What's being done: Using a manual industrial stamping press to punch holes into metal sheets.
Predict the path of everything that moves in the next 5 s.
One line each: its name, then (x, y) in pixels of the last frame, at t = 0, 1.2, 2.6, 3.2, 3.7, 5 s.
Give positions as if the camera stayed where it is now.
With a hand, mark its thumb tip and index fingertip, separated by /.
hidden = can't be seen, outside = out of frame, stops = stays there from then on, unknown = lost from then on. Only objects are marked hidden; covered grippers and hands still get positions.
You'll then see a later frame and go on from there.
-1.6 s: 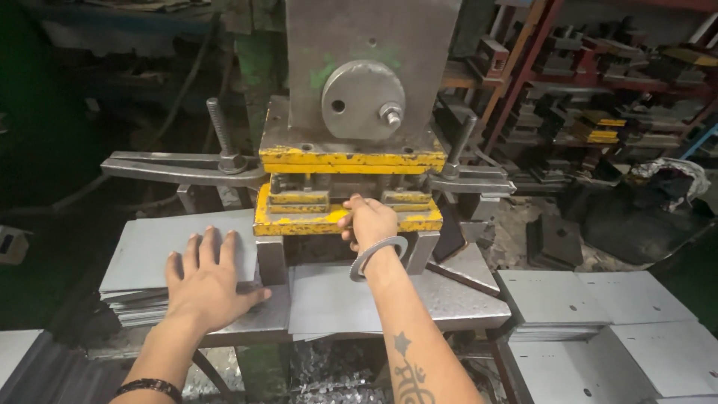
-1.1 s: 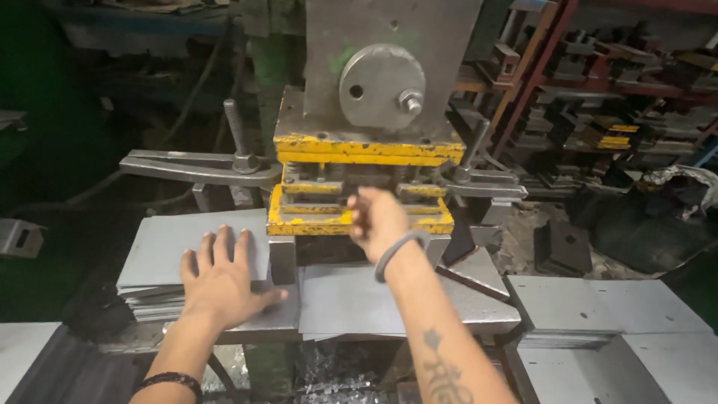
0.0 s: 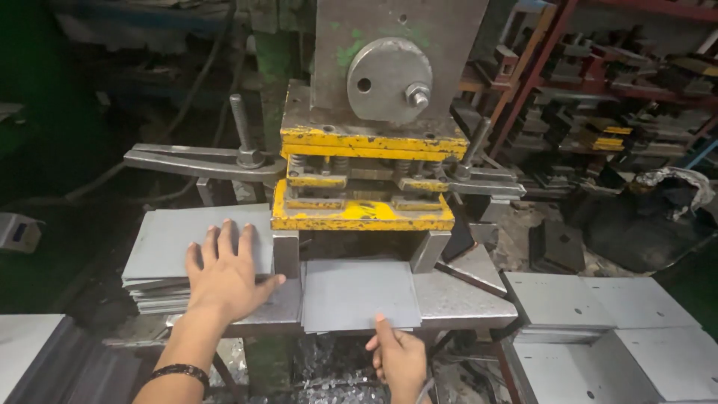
grey metal sheet: (196, 239) (189, 251) (371, 231) (360, 194) stops
left hand: (281, 280)/(245, 224) (192, 283)/(221, 248) (307, 234)/(316, 239) (231, 218)/(227, 214) (252, 256)/(225, 226) (253, 257)/(224, 227)
right hand: (377, 321)/(369, 341) (346, 328)/(353, 298) (357, 263)/(346, 257) (351, 196)/(345, 199) (363, 197)/(356, 208) (365, 194)/(362, 197)

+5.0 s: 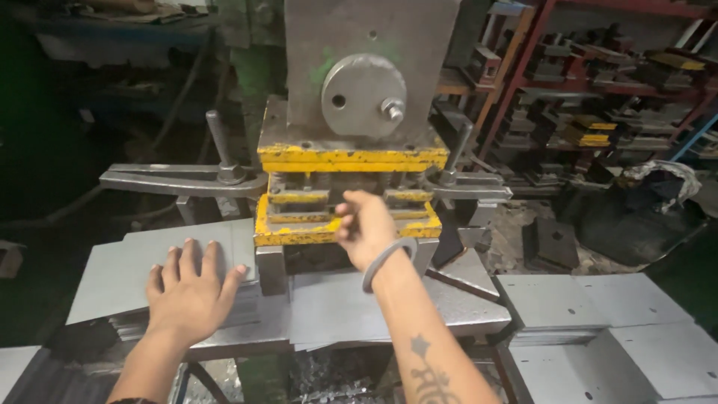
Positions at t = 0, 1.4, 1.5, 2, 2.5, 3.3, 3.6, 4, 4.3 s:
grey metal sheet: (340, 202) (347, 309) (348, 309) (332, 313) stops
grey metal sheet: (140, 273) (139, 277) (138, 276) (268, 312) (346, 233) (341, 209) stops
left hand: (239, 271)/(208, 242) (237, 298)/(212, 248) (221, 297)/(210, 251) (194, 232)/(202, 237) (275, 231)/(274, 225) (261, 302)/(219, 242) (258, 308)/(218, 243) stops
right hand: (349, 201)/(346, 204) (365, 333)/(359, 352) (369, 333)/(363, 359) (327, 370)/(323, 376) (339, 244)/(331, 251) (341, 202)/(338, 212) stops

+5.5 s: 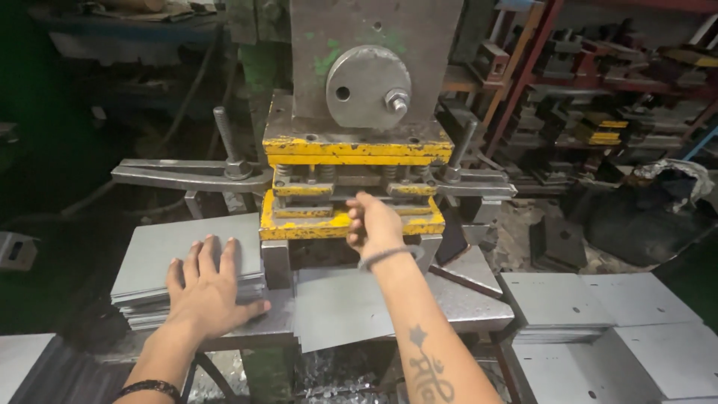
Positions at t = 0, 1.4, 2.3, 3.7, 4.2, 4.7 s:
grey metal sheet: (350, 200) (353, 305) stops
grey metal sheet: (183, 252) (274, 299) (348, 204) (348, 200) (344, 198) (351, 235)
left hand: (266, 309)/(228, 238) (233, 221)/(227, 225) (239, 224)/(242, 227) (275, 304)/(234, 235) stops
right hand: (361, 198)/(353, 207) (352, 349)/(344, 362) (346, 200)/(340, 209) (357, 195)/(346, 207) (362, 190)/(352, 198) (368, 261)/(362, 272)

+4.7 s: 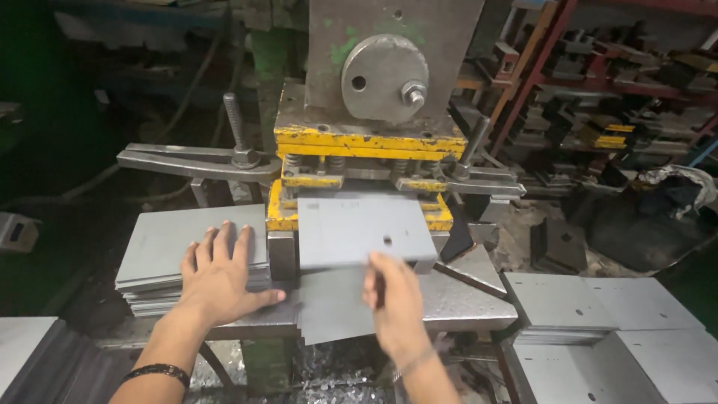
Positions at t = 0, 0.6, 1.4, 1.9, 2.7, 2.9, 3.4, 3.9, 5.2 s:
grey metal sheet: (363, 230) (360, 297) (345, 298) (345, 298) (345, 298) (345, 298) (345, 298) (345, 298) hidden
grey metal sheet: (185, 241) (185, 241) (339, 284) (352, 208) (353, 198) (354, 197) (355, 196) (357, 197) (358, 303)
left hand: (281, 299)/(242, 228) (273, 286)/(245, 228) (272, 217)/(275, 224) (287, 222)/(293, 218) (275, 289)/(229, 227) (272, 291)/(229, 228) (271, 293)/(229, 228) stops
right hand: (377, 257)/(370, 268) (378, 326)/(377, 361) (341, 340)/(339, 327) (352, 216)/(345, 224) (357, 195)/(353, 210) (357, 195)/(351, 211) (358, 196)/(352, 211) (366, 192)/(360, 201) (360, 323)/(355, 355)

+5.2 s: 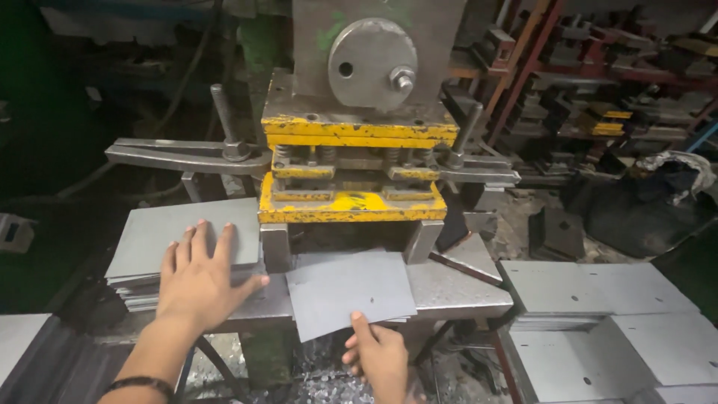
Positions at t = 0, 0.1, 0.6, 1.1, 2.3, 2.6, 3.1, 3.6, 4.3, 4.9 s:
grey metal sheet: (351, 293) (350, 291) (336, 291) (336, 291) (336, 291) (336, 291) (336, 291) (336, 291) hidden hidden
grey metal sheet: (179, 236) (187, 239) (232, 266) (383, 214) (350, 185) (356, 157) (354, 132) (347, 128) (352, 227) (338, 223)
grey metal sheet: hidden hidden hidden (175, 235) (175, 235) (175, 235) (175, 235) (175, 235) (176, 238) (161, 209)
left hand: (264, 284)/(225, 223) (257, 283)/(225, 227) (203, 187)/(189, 180) (298, 220)/(304, 220) (269, 274)/(226, 220) (267, 274)/(225, 219) (267, 272)/(224, 219) (266, 276)/(223, 222) (248, 283)/(226, 231) (201, 268)/(199, 226)
right hand: (355, 314)/(350, 345) (355, 311)/(348, 347) (332, 333)/(323, 352) (350, 235)/(337, 240) (356, 189)/(350, 201) (357, 188)/(351, 201) (354, 189)/(348, 200) (356, 186)/(353, 193) (358, 327)/(355, 348) (351, 359)/(346, 383)

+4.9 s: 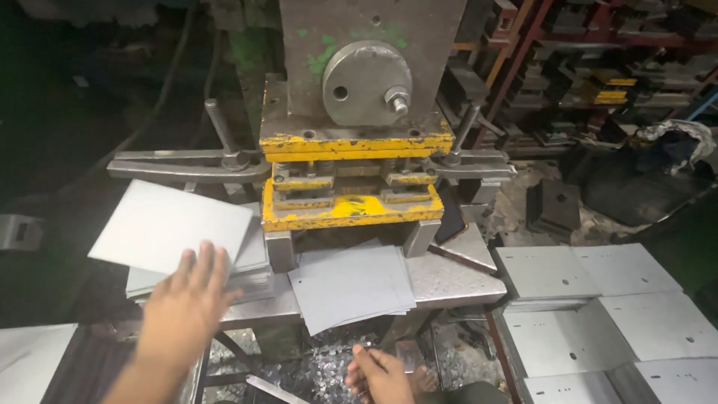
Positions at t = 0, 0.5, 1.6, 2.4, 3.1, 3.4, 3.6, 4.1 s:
grey metal sheet: (172, 228) (206, 236) (346, 205) (351, 233) (351, 200) stops
left hand: (215, 283)/(209, 244) (111, 199)/(114, 199) (227, 241)/(231, 233) (297, 226)/(311, 232) (226, 230)/(230, 234) (271, 283)/(231, 230) stops
right hand: (359, 349)/(355, 370) (355, 344)/(350, 362) (349, 216)/(345, 223) (358, 290)/(349, 279) (345, 201)/(342, 206) (351, 197)/(346, 204) stops

